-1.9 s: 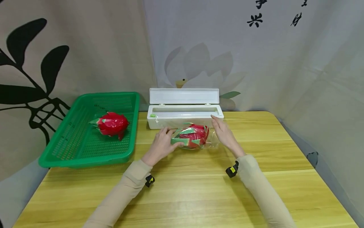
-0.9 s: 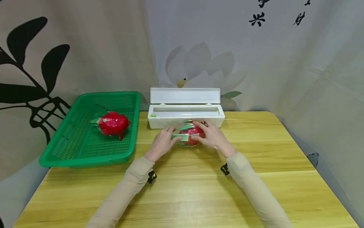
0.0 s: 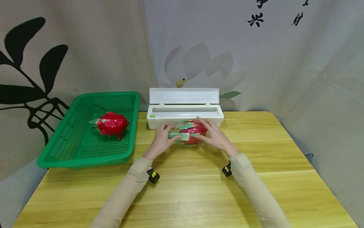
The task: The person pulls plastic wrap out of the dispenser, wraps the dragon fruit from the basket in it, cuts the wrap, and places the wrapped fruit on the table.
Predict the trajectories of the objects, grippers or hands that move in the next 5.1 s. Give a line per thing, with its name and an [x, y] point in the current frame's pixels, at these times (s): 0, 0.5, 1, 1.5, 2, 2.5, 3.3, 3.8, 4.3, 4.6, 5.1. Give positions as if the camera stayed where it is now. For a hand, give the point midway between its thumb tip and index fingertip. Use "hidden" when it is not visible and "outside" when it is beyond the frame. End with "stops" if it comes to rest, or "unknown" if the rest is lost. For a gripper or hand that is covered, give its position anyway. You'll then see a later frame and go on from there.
left hand: [175, 132] [171, 130] [150, 116] stops
right hand: [193, 127] [192, 125] [194, 121] [192, 114] [175, 115] [160, 120] [150, 118] [153, 117] [152, 117] [149, 119] [155, 119]

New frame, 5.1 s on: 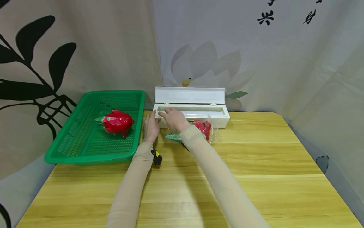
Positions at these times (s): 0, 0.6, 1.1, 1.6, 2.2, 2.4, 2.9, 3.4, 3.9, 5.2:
green slide cutter: [160, 115] [187, 114] [193, 115] [222, 114] [224, 115] [226, 115] [226, 115] hidden hidden [226, 116]
left hand: [154, 113] [155, 113] [154, 113] [155, 113] [154, 113] [154, 113] [155, 113] [159, 116] [159, 119] [176, 136]
right hand: [160, 118] [185, 115] [194, 113] [218, 114] [219, 114] [222, 114] [218, 117] [216, 118] [215, 119] [207, 127]

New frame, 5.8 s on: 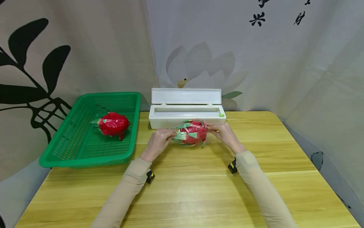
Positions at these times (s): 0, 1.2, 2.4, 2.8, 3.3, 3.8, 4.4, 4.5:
dragon fruit in plastic wrap: [191, 133] [188, 137] [188, 140] stops
left hand: [173, 136] [167, 132] [174, 147] [171, 142] [171, 140] [173, 140] stops
right hand: [204, 130] [205, 131] [202, 134] [204, 134] [205, 133] [205, 134] [197, 129] [193, 135]

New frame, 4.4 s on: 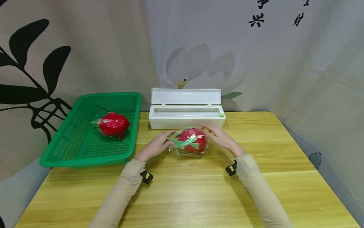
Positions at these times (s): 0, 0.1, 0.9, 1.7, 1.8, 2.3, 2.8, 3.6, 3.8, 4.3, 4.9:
left hand: [173, 138] [173, 138] [168, 140] [172, 142] [172, 142] [172, 141] [172, 142] [143, 130] [137, 130] [134, 131] [134, 132]
right hand: [196, 129] [193, 135] [191, 138] [191, 138] [192, 138] [194, 137] [189, 143] [183, 144] [184, 144] [187, 142] [190, 141]

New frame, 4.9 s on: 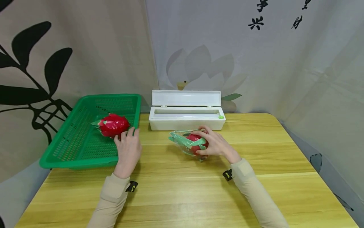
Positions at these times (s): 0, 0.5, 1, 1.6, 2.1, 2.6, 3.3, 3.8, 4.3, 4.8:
dragon fruit in plastic wrap: [193, 143] [200, 143] [215, 141] [235, 140] [252, 138] [261, 137] [263, 138] stops
left hand: [135, 133] [135, 134] [134, 134] [134, 134] [132, 135] [131, 136] [131, 136] [140, 129] [153, 115] [155, 114]
right hand: [190, 142] [198, 141] [212, 138] [232, 136] [248, 133] [258, 132] [262, 128] [249, 120] [218, 113] [215, 115]

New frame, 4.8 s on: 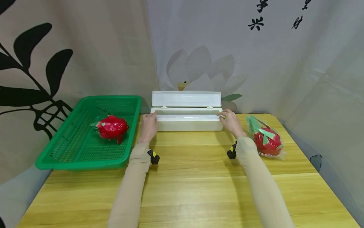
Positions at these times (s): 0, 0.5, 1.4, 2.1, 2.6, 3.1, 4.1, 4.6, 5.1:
clear plastic wrap sheet: [187, 117] [187, 117] [188, 116] [187, 116] [187, 114] [187, 112] [188, 109] [188, 108] [188, 106]
left hand: [155, 115] [156, 118] [157, 116] [157, 114] [157, 112] [157, 109] [157, 103] [156, 101] [156, 98]
right hand: [215, 116] [213, 118] [212, 115] [211, 114] [211, 112] [211, 109] [213, 103] [213, 100] [214, 99]

